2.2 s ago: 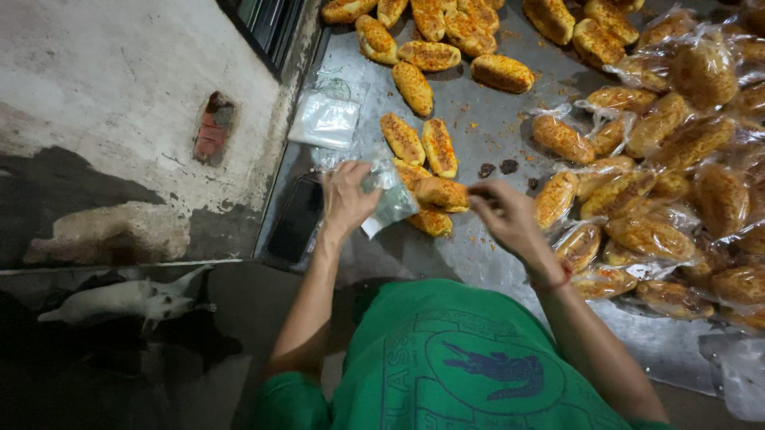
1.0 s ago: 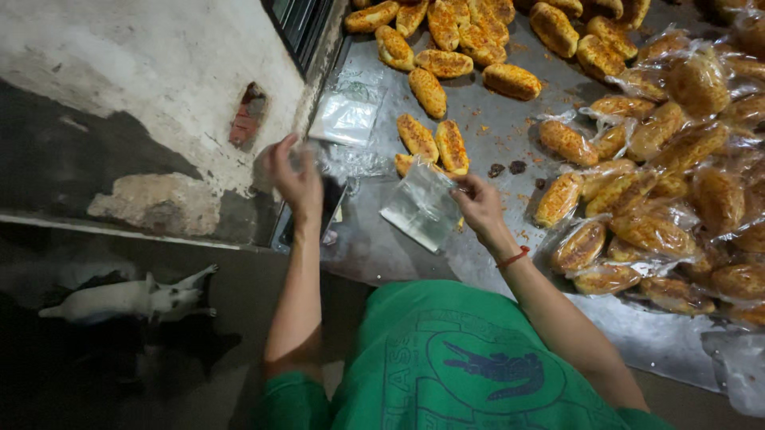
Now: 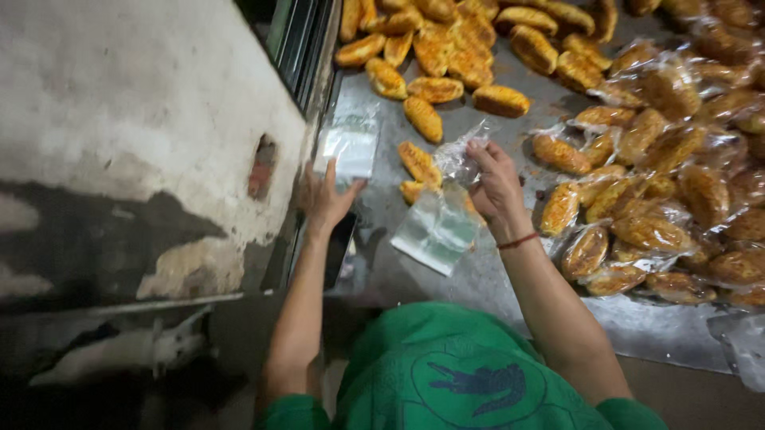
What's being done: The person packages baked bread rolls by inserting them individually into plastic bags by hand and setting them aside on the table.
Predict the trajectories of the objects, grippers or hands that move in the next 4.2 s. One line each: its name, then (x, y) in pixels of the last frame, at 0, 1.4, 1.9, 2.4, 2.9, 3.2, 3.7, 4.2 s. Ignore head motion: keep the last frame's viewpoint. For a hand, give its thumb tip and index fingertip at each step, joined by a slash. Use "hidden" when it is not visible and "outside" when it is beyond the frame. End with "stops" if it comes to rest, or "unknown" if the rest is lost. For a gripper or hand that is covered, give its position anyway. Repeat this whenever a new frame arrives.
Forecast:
golden bread roll: (456, 168) (456, 168) (456, 168) (456, 168) (456, 168) (469, 158) (451, 158) (447, 202)
clear plastic bag: (461, 153) (519, 164) (526, 142) (500, 134) (399, 188) (388, 207) (432, 181) (449, 188)
left hand: (362, 182)/(332, 153) (381, 169)/(384, 156) (431, 205)/(425, 160) (444, 158)/(446, 158) (403, 180)/(398, 170) (382, 175)/(391, 153) (440, 171)/(453, 127) (436, 154)/(436, 142)
right hand: (470, 142)/(469, 139) (572, 126)/(564, 117) (645, 83)/(639, 70) (529, 150)/(544, 139) (452, 191)/(470, 165) (472, 167)/(482, 152) (448, 166)/(455, 154) (482, 168)/(481, 172)

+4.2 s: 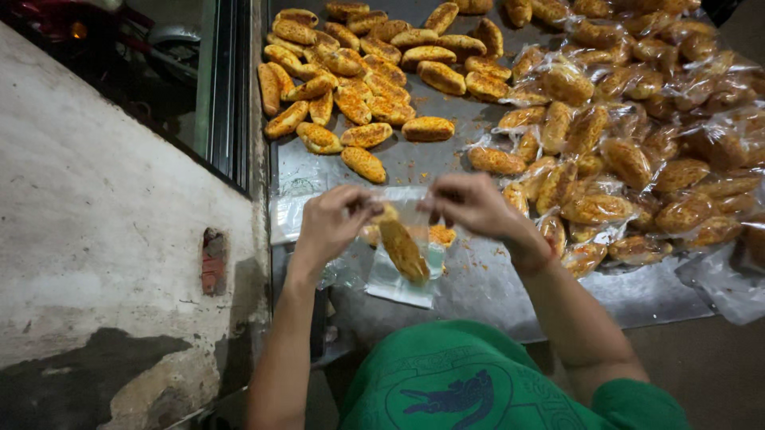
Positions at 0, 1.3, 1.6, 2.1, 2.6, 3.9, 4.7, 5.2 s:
golden bread roll: (403, 247) (407, 244) (407, 234) (516, 158) hidden hidden hidden hidden
golden bread roll: (373, 204) (373, 204) (373, 204) (373, 204) (373, 204) (373, 204) (402, 166) (410, 175)
golden bread roll: (384, 235) (384, 235) (384, 235) (384, 235) (384, 235) (384, 235) (404, 195) (421, 216)
clear plastic bag: (402, 233) (407, 238) (406, 231) (523, 157) hidden hidden hidden hidden
clear plastic bag: hidden hidden hidden hidden (405, 215) (404, 241) (358, 242) (374, 244)
left hand: (380, 205)/(377, 194) (402, 231)/(400, 224) (407, 227)/(410, 226) (397, 234)/(388, 201) (399, 241)/(387, 205) (401, 251)/(392, 236) (328, 250)/(319, 228) (361, 225)/(352, 201)
right hand: (426, 207)/(426, 210) (413, 226)/(411, 226) (416, 230)/(416, 215) (553, 156)/(552, 154) (430, 233)/(424, 239) (412, 257)/(415, 249) (415, 184)/(424, 177) (430, 178)/(430, 162)

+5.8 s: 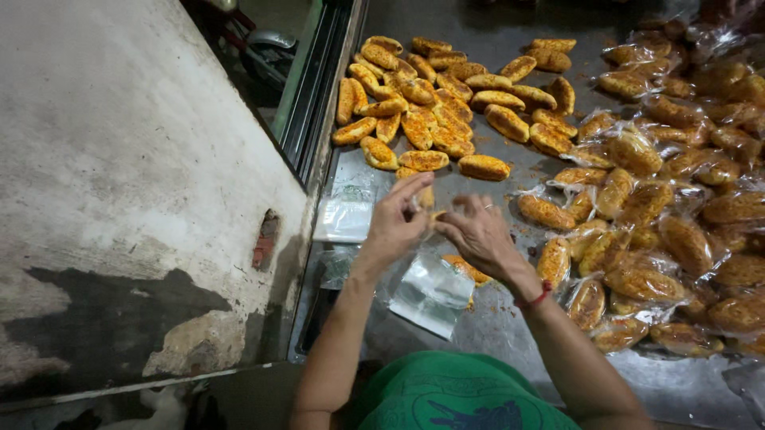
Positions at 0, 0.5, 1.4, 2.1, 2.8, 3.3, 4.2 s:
stack of clear plastic bags: (430, 294) (430, 294) (430, 294) (430, 294) (430, 294) (430, 294) (398, 236)
golden bread roll: (423, 201) (443, 223) (482, 267) (472, 262) (398, 274) (543, 203) (529, 162)
clear plastic bag: (416, 233) (456, 194) (480, 259) (472, 258) (398, 273) (541, 201) (529, 163)
crumpled clear plastic scraps: (336, 266) (336, 266) (336, 266) (336, 266) (336, 266) (348, 254) (347, 257)
left hand: (430, 213)/(431, 177) (440, 198)/(436, 193) (464, 232)/(458, 230) (463, 238)/(459, 237) (378, 290)/(356, 263) (314, 261)/(319, 249) (330, 245)/(314, 234)
right hand: (442, 225)/(445, 218) (482, 191)/(481, 195) (466, 218)/(458, 212) (486, 247)/(484, 243) (394, 285)/(383, 257) (466, 248)/(490, 209) (405, 222)/(399, 216)

